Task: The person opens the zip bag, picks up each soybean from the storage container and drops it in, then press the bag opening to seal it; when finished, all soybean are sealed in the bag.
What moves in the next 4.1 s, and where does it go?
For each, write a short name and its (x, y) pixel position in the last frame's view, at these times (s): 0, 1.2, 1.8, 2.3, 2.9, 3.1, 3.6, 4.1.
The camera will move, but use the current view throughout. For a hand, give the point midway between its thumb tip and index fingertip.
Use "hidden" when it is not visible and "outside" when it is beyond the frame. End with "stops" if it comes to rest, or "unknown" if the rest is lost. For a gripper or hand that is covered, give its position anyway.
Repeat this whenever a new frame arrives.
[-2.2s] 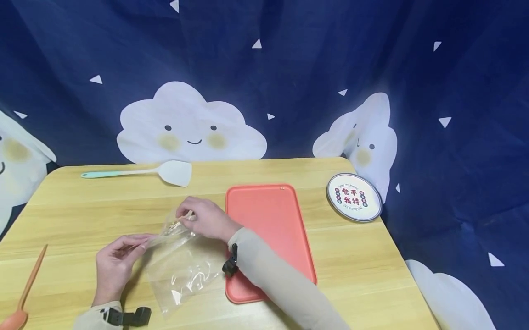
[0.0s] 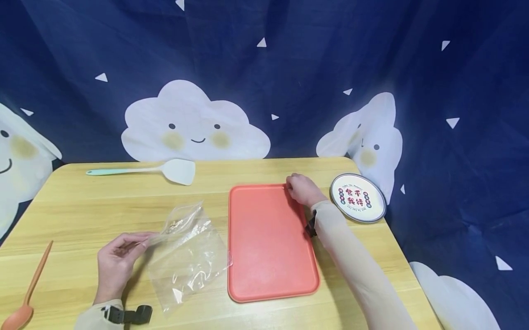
right hand: (288, 189) (185, 210) (183, 215) (242, 191) (281, 188) (282, 189) (283, 191) (271, 190)

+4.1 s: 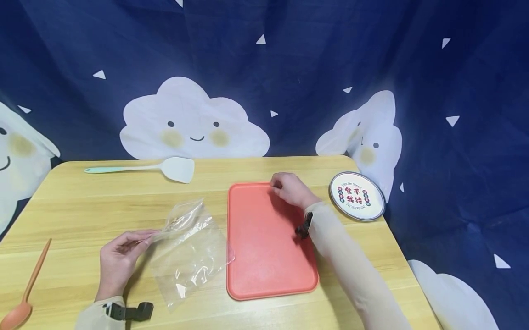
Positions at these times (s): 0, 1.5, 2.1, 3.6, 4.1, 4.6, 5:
clear plastic zip bag: (190, 254) (189, 257) (189, 249) (232, 225) (250, 231) (250, 239) (250, 241)
left hand: (146, 241) (147, 240) (142, 229) (195, 202) (216, 205) (215, 210) (221, 212)
right hand: (270, 188) (176, 216) (206, 197) (263, 183) (232, 206) (229, 212) (229, 216)

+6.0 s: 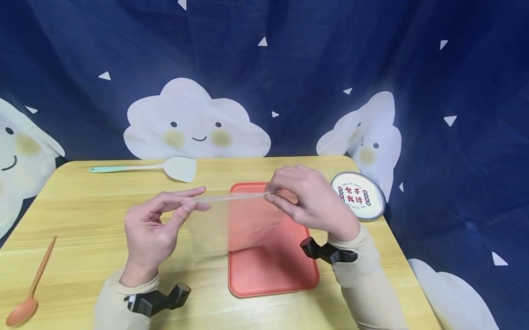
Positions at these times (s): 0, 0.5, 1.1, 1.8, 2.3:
clear plastic zip bag: (234, 226) (235, 222) (232, 219) (178, 240) (186, 243)
left hand: (190, 203) (184, 200) (179, 196) (131, 195) (153, 194)
right hand: (265, 198) (277, 195) (272, 193) (223, 190) (215, 192)

